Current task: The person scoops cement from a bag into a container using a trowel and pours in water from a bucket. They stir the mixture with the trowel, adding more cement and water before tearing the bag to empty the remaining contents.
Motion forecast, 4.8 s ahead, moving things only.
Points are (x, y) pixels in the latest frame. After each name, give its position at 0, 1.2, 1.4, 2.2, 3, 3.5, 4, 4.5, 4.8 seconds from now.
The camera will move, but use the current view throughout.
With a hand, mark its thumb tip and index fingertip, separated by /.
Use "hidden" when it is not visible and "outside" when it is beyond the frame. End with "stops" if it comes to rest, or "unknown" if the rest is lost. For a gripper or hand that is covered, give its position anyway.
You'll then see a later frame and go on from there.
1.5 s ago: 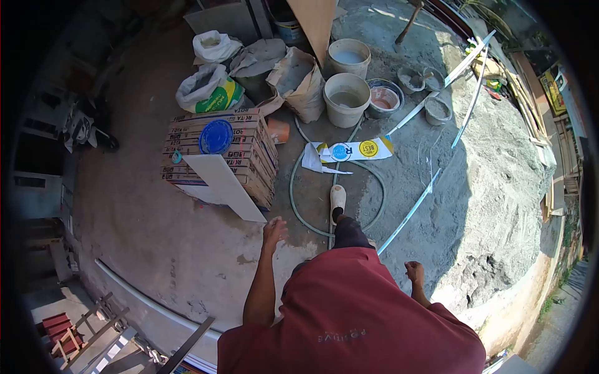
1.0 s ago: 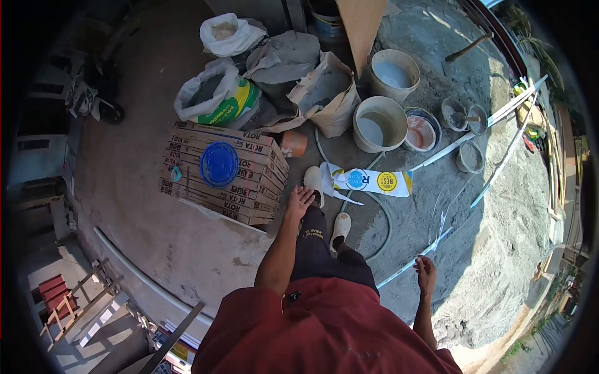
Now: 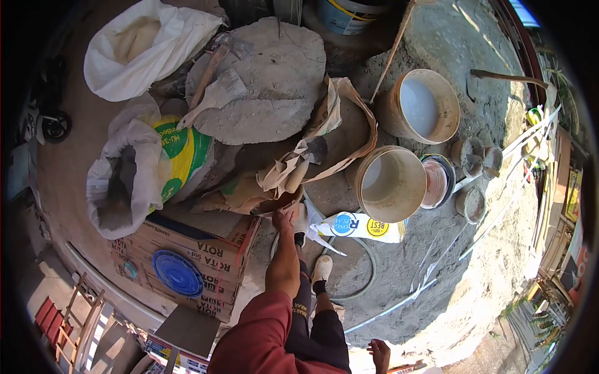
orange plastic bucket: (279, 201) (497, 317) (506, 320) (514, 318) (503, 313) (479, 340) (307, 361) (220, 321) (227, 308)
left hand: (277, 203)/(279, 203) (445, 340)/(449, 330) (467, 331)/(465, 327) (494, 327)/(496, 323) (487, 346)/(483, 344) (450, 353)/(441, 356) (300, 367)/outside (246, 344)/(243, 352) (240, 341)/(236, 348)
right hand: (374, 340)/(372, 339) (476, 347)/(501, 331) (501, 334)/(515, 323) (480, 315)/(475, 308) (494, 297)/(493, 289) (475, 284)/(477, 279) (434, 250)/(439, 229) (325, 200)/(324, 179) (349, 225)/(355, 208)

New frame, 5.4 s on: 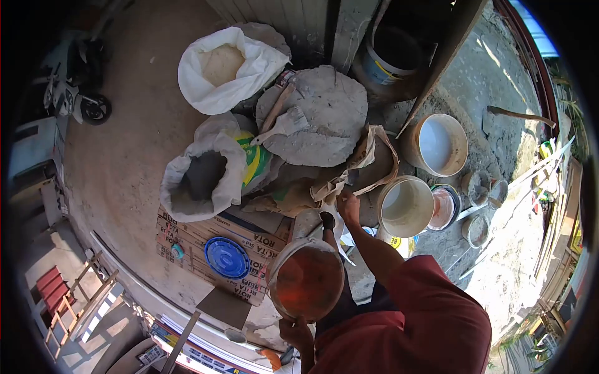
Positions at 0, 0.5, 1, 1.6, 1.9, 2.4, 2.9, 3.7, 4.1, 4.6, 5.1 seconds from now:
orange plastic bucket: (305, 279) (312, 271) (325, 280) (382, 266) (507, 251) (540, 265) (539, 267) (562, 265) (550, 273) (546, 267) (538, 241)
wooden-handled trowel: (348, 182) (357, 186) (384, 197) (443, 229) (461, 269) (513, 263) (509, 277) (554, 306) hidden (563, 287) (522, 281)
left hand: (300, 315)/(295, 320) (303, 306)/(295, 310) (315, 312)/(308, 320) (361, 297)/(350, 301) (493, 265)/(481, 270) (541, 264)/(541, 262) (543, 264)/(546, 257) (548, 267)/(549, 270) (542, 271)/(542, 275) (535, 268)/(536, 271) (536, 237)/(534, 231)
right hand: (338, 193)/(342, 190) (360, 186)/(355, 192) (384, 213)/(378, 219) (446, 254)/(446, 240) (476, 285)/(479, 268) (503, 286)/(506, 278) (504, 285)/(498, 282) (541, 314)/(544, 311) (551, 311)/(560, 307) (549, 306)/(551, 298) (510, 294)/(509, 292)

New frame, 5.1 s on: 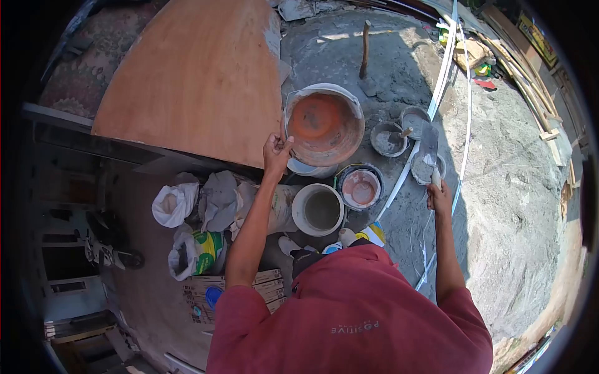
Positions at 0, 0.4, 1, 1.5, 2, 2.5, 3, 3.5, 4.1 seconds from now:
orange plastic bucket: (323, 125) (289, 183) (247, 266) (237, 273) (241, 256) (316, 216) (351, 206) (291, 159) (302, 146)
wooden-handled trowel: (431, 153) (406, 205) (248, 206) (221, 199) stops
left hand: (293, 135)/(287, 136) (275, 203)/(273, 207) (253, 285)/(255, 289) (240, 293)/(241, 297) (253, 274)/(248, 277) (327, 236)/(316, 235) (345, 231)/(350, 235) (284, 172)/(281, 173) (304, 156)/(301, 154)
right hand: (429, 181)/(430, 180) (403, 210)/(405, 214) (259, 215)/(263, 207) (219, 210)/(227, 203) (230, 239)/(232, 230) (314, 199)/(321, 200) (353, 190)/(357, 185) (306, 147)/(308, 139) (322, 147)/(324, 144)

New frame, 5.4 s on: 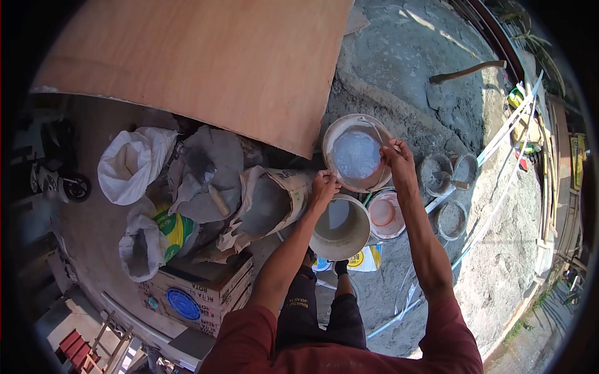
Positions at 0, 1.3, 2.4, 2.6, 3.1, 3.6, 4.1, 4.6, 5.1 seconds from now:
orange plastic bucket: (358, 154) (295, 263) (339, 286) (332, 284) (331, 282) (339, 306) (274, 309) (184, 212) (182, 164)
wooden-handled trowel: (208, 182) (206, 261) (282, 300) (279, 299) (282, 300) (272, 319) (246, 354) (198, 335) (175, 320)
left hand: (335, 171)/(332, 171) (239, 271)/(243, 266) (307, 307)/(302, 301) (306, 309)/(300, 301) (311, 310)/(305, 303) (299, 322)/(298, 312) (269, 351)/(268, 346) (215, 335)/(215, 333) (191, 321)/(195, 321)
right hand: (386, 146)/(389, 140) (303, 288)/(315, 287) (337, 315)/(347, 311) (331, 313)/(341, 308) (331, 309)/(342, 305) (336, 336)/(344, 333) (231, 357)/(244, 348) (144, 202)/(152, 195) (155, 138)/(160, 140)

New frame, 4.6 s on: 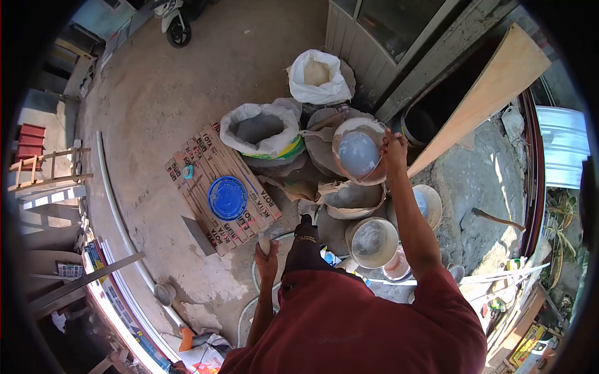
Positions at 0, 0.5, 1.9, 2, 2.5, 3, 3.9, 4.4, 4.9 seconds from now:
orange plastic bucket: (362, 151) (362, 124) stops
wooden-handled trowel: (261, 231) (250, 207) (385, 196) (395, 202) (395, 204) (381, 197) (273, 121) stops
left hand: (275, 241)/(269, 241) (263, 215)/(259, 218) (335, 239)/(330, 232) (320, 245)/(317, 240) (299, 242)/(296, 239) (289, 244)/(286, 240) (232, 115)/(217, 105) (238, 108)/(237, 102) (234, 108)/(228, 101)
right hand: (387, 128)/(393, 132) (383, 102)/(386, 107) (382, 225)/(381, 230) (392, 228)/(392, 232) (394, 230)/(398, 233) (384, 222)/(392, 220) (281, 130)/(277, 121) (278, 127)/(274, 113) (278, 128)/(278, 123)

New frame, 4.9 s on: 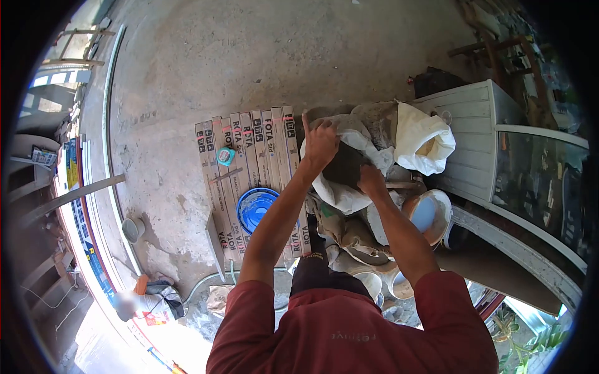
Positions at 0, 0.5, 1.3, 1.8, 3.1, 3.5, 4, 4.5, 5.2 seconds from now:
wooden-handled trowel: (363, 165) (361, 170) (355, 168) (355, 168) (355, 168) (355, 168) (350, 167) hidden hidden
left hand: (339, 136)/(337, 121) (329, 191)/(309, 193) (304, 141)/(309, 145) (288, 140)/(293, 149) (317, 180)/(323, 172) (319, 161)/(298, 154) (329, 134)/(328, 131) (324, 191)/(313, 178) (331, 204)/(326, 198)
right hand: (363, 179)/(365, 172) (360, 179)/(364, 174) (370, 133)/(374, 139) (378, 125)/(381, 127) (378, 180)/(372, 170) (381, 170)/(384, 176) (342, 174)/(349, 169) (360, 169)/(361, 158) (366, 169)/(366, 162)

